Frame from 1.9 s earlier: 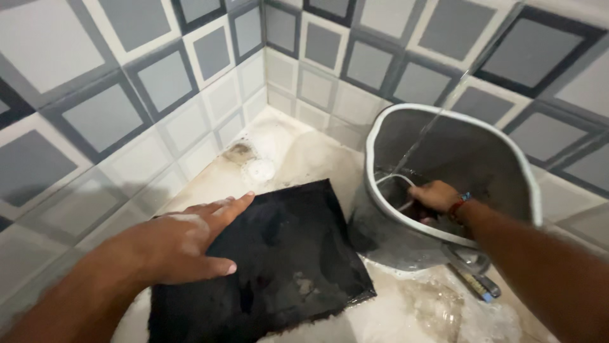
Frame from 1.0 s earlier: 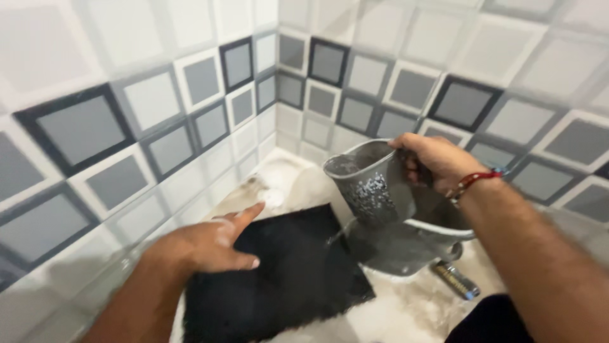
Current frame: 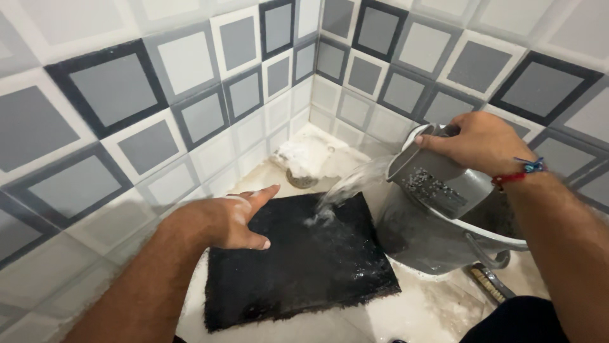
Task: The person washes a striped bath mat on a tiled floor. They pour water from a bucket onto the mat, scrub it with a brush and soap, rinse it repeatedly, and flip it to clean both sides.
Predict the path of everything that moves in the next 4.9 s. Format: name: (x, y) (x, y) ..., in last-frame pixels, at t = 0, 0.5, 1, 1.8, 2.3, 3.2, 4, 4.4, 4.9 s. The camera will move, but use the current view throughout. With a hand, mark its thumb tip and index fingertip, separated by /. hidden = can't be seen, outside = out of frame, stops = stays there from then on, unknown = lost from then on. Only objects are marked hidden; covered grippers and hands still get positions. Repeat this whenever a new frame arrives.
grey plastic mug: (438, 177) (427, 176) (399, 147) (451, 201) (423, 209) (467, 139) (374, 224) (363, 217) (411, 237)
left hand: (263, 248)/(274, 184) (268, 248)/(279, 183) (272, 249)/(283, 180) (281, 246)/(294, 182) (281, 243)/(294, 187) (285, 242)/(298, 178) (249, 256)/(258, 188) (249, 256)/(257, 191) (252, 254)/(260, 192)
right hand: (421, 143)/(452, 144) (405, 158)/(435, 153) (382, 170)/(402, 154) (435, 194)/(454, 185) (418, 224)/(424, 226) (515, 115)/(508, 132) (372, 191)/(389, 207) (361, 177)/(379, 192) (380, 202)/(413, 210)

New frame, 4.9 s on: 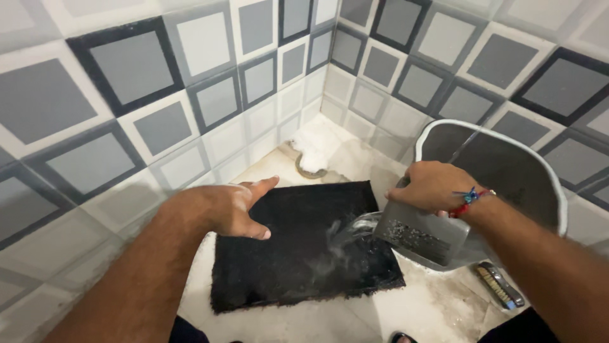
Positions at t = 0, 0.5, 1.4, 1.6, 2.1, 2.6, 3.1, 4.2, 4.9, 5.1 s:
grey plastic mug: (421, 232) (428, 200) (479, 247) (503, 261) (456, 241) (443, 250) (449, 253) stops
blue diamond-patterned detergent bottle: hidden hidden hidden hidden hidden hidden (130, 256) (126, 278) (191, 185) (289, 175)
left hand: (261, 238)/(271, 178) (278, 235)/(290, 176) (287, 240)/(299, 184) (285, 239)/(296, 186) (285, 239)/(293, 190) (288, 239)/(298, 186) (294, 229)/(314, 154) (135, 244)/(139, 181) (241, 218)/(240, 122) (314, 222)/(301, 113)
right hand: (391, 195)/(424, 205) (422, 197)/(436, 174) (472, 206)/(472, 195) (491, 217)/(483, 210) (477, 217)/(476, 203) (460, 218)/(447, 193) (416, 175)/(405, 144) (149, 287)/(134, 259) (239, 155)/(250, 139) (310, 118)/(332, 129)

